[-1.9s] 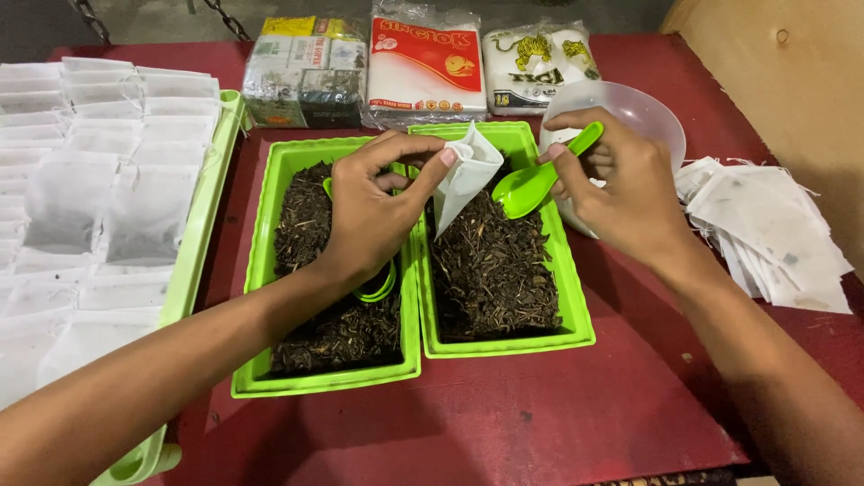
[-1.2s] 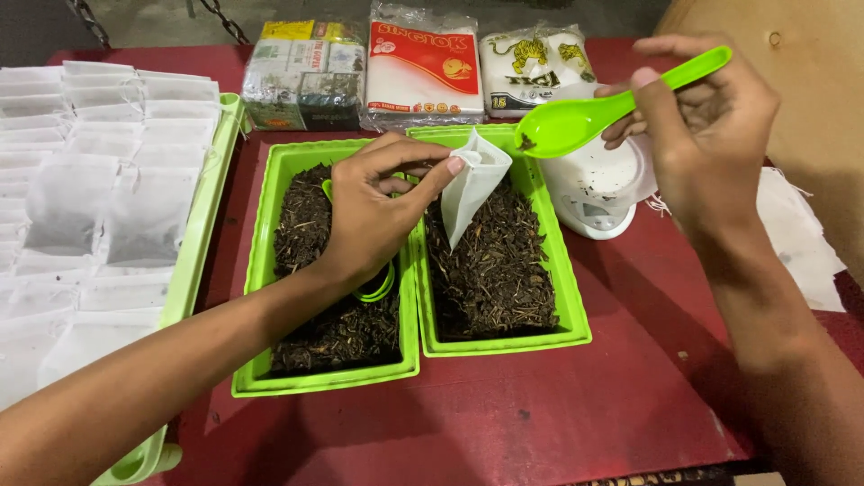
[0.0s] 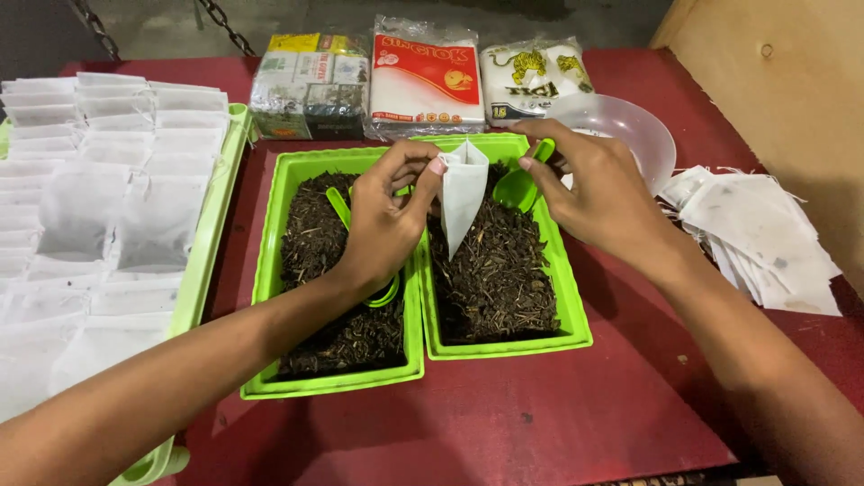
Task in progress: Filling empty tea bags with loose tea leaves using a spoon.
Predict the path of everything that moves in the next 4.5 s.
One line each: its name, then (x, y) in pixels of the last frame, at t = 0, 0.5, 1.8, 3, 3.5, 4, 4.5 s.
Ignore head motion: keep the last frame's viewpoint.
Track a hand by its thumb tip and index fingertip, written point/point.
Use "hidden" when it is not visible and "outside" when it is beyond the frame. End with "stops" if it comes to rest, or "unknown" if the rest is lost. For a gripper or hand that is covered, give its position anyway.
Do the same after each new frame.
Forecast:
white drawstring tea bag: (462, 193) (455, 191) (498, 170) (471, 188) (460, 196) (486, 163) (486, 187)
green plastic spoon: (525, 178) (546, 155) stops
left hand: (443, 169)/(448, 162) (430, 162)/(452, 150) (491, 217)/(495, 201) (483, 198)/(478, 191) (481, 219)/(482, 200) (482, 203)/(483, 185) (474, 213)/(474, 194)
right hand: (520, 171)/(514, 125) (515, 177)/(510, 128) (520, 191)/(516, 186) (505, 209)/(494, 206) (504, 212)/(494, 202) (530, 192)/(519, 177) (510, 217)/(505, 196)

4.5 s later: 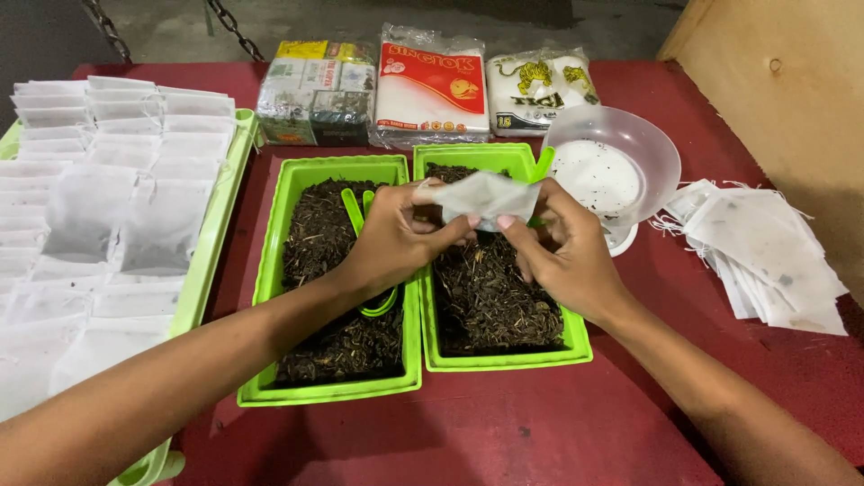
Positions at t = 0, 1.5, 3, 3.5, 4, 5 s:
white drawstring tea bag: (486, 200) (492, 185) (489, 168) (487, 167) (496, 166) (493, 173)
left hand: (474, 226)/(474, 207) (484, 225)/(484, 209) (483, 229)/(484, 210) (473, 218)/(481, 190) (480, 212)/(485, 198) (483, 227)/(488, 195)
right hand: (510, 230)/(505, 210) (511, 227)/(506, 208) (516, 218)/(508, 209) (507, 225)/(502, 210) (504, 230)/(506, 195) (504, 218)/(505, 228)

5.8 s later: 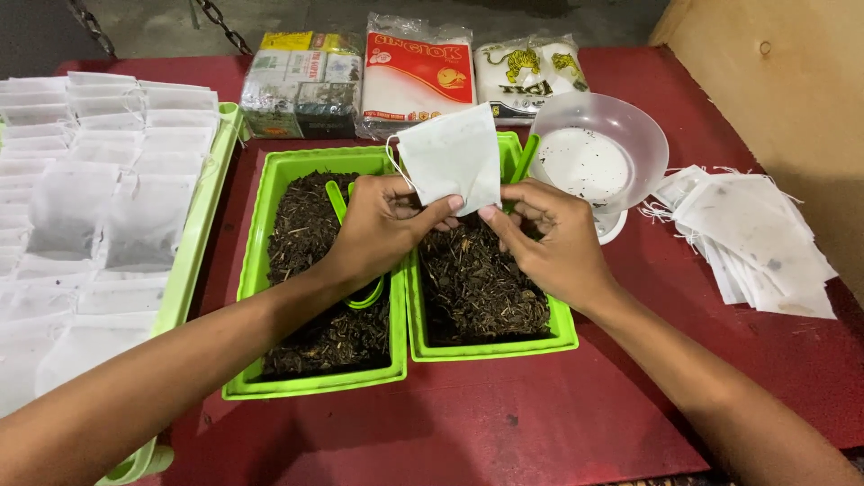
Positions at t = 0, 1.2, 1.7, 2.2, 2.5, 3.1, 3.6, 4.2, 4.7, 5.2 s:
white drawstring tea bag: (454, 161) (477, 151) (487, 179) (484, 194) (473, 191) (457, 180) (439, 177) (447, 189) stops
green plastic spoon: (520, 169) (520, 169) (520, 169) (520, 169) (520, 169) (520, 169) (520, 169) (509, 189) (524, 189) (527, 183)
left hand: (460, 207)/(460, 203) (452, 215)/(459, 174) (456, 214)/(469, 186) (469, 218)/(456, 195) (457, 203)/(455, 190) (429, 173)/(435, 158) (404, 163)/(416, 155) (422, 166)/(429, 169) (425, 173)/(446, 174) (418, 169)/(442, 173)
right hand: (496, 218)/(483, 196) (502, 211)/(499, 197) (494, 206)/(495, 182) (483, 226)/(500, 214) (491, 226)/(498, 185) (535, 168)/(540, 143) (507, 170)/(504, 120) (507, 195)/(489, 170) (536, 182)/(519, 173) (543, 174)/(528, 165)

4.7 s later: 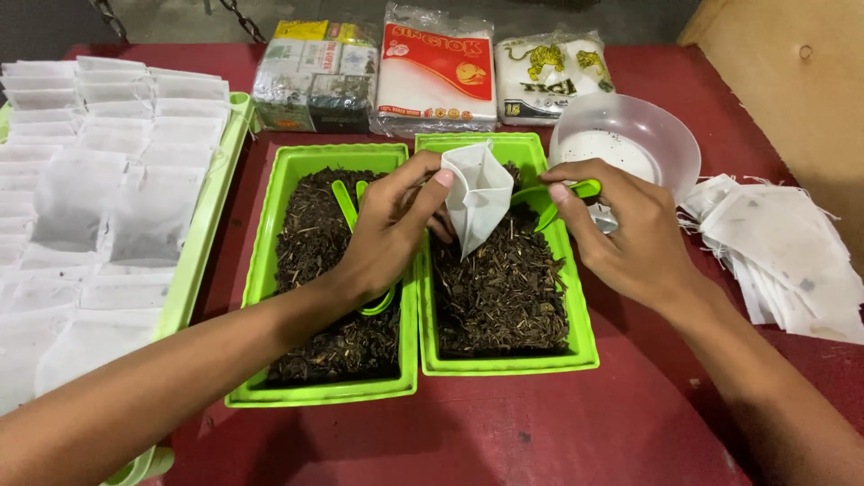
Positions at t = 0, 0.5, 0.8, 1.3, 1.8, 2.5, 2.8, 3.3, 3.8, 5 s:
white drawstring tea bag: (477, 193) (472, 193) (470, 191) (460, 183) (465, 193) (469, 196) (467, 192) (464, 191) (461, 188) (468, 196)
green plastic spoon: (551, 198) (556, 192) (537, 202) (557, 236) (599, 243) (532, 268) (551, 250) (554, 271) (549, 228) (573, 185)
left hand: (443, 176)/(465, 177) (436, 171)/(460, 175) (432, 170)/(459, 174) (416, 160)/(435, 152) (435, 168)/(448, 176) (443, 172)/(451, 179) (439, 169)/(446, 180) (434, 168)/(439, 181) (428, 167)/(429, 175) (442, 172)/(442, 179)
right hand: (562, 189)/(543, 178) (571, 181)/(554, 171) (556, 197)/(538, 185) (565, 218)/(553, 204) (613, 192)/(607, 181) (526, 257)/(529, 245) (559, 214)/(555, 194) (531, 242)/(528, 219) (542, 218)/(544, 171) (596, 155)/(598, 157)

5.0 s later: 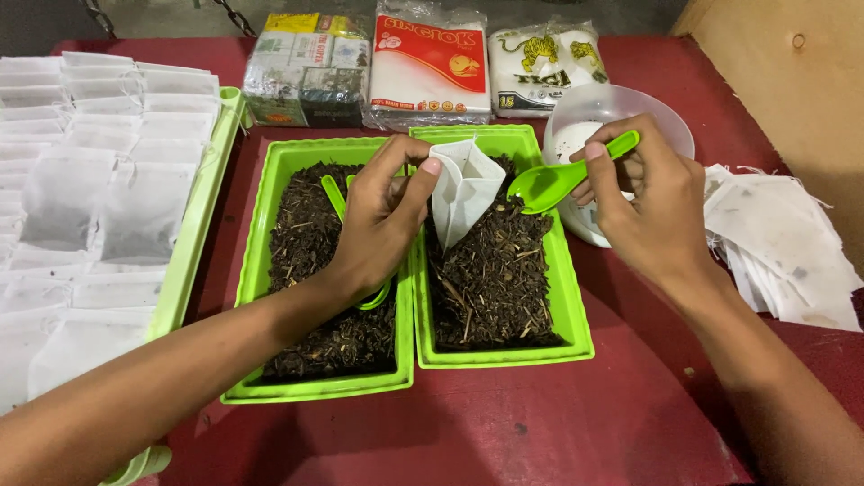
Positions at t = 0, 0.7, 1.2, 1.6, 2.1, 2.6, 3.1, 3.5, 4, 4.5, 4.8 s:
white drawstring tea bag: (463, 189) (455, 179) (474, 192) (476, 192) (467, 198) (456, 182) (480, 203) (495, 210) (503, 202) (495, 214) (493, 218)
green plastic spoon: (567, 175) (575, 160) (611, 129) (593, 146) (551, 170) (594, 171) (545, 251) (550, 235) (543, 228) (543, 234) (538, 241)
left hand: (437, 165)/(437, 172) (425, 156)/(434, 159) (457, 183)/(458, 169) (454, 177)/(460, 163) (455, 177)/(461, 165) (433, 155)/(434, 159) (466, 188)/(473, 172) (469, 194)/(475, 181) (487, 227)/(494, 196) (486, 204)/(497, 187) (493, 210)/(501, 191)
right hand: (591, 147)/(593, 149) (606, 129)/(610, 134) (662, 116)/(667, 116) (641, 157)/(655, 158) (553, 207)/(579, 199) (626, 176)/(654, 174) (518, 237)/(525, 197) (533, 208)/(538, 193) (525, 220)/(540, 215) (525, 224)/(529, 204) (522, 234)/(525, 215)

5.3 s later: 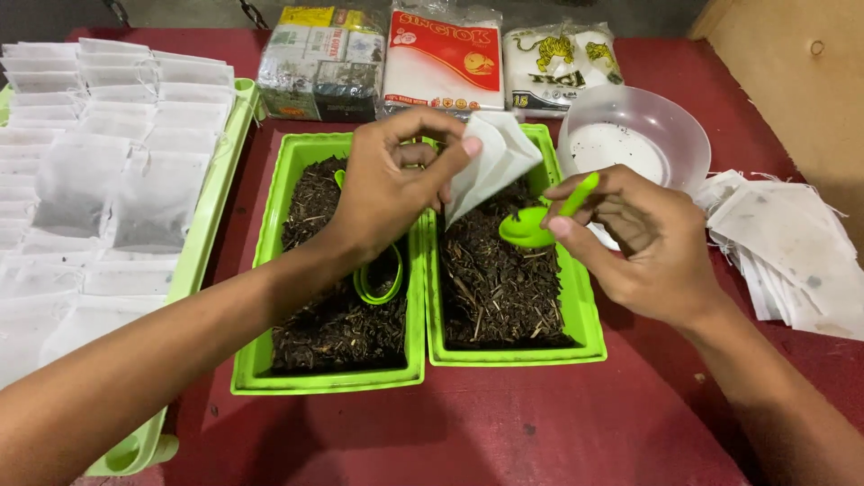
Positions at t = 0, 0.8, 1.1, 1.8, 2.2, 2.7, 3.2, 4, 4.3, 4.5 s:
white drawstring tea bag: (489, 162) (464, 169) (463, 169) (464, 172) (464, 171) (468, 170) (453, 149) (458, 150) stops
green plastic spoon: (548, 217) (539, 236) (543, 262) (539, 233) (541, 217) (532, 205) (513, 207) (511, 222) (519, 215) (542, 200)
left hand: (472, 150)/(470, 143) (450, 149)/(435, 156) (444, 148)/(433, 157) (448, 147)/(437, 156) (445, 146)/(435, 156) (448, 155)/(453, 158) (420, 133)/(436, 139) (426, 138)/(437, 144) (433, 142)/(445, 142) (439, 140)/(448, 139)
right hand: (556, 229)/(561, 214) (555, 229)/(556, 221) (556, 247)/(549, 236) (558, 228)/(556, 220) (560, 218)/(556, 209) (552, 210)/(546, 197) (525, 231)/(523, 207) (536, 220)/(527, 210) (548, 207)/(536, 199) (580, 187)/(570, 180)

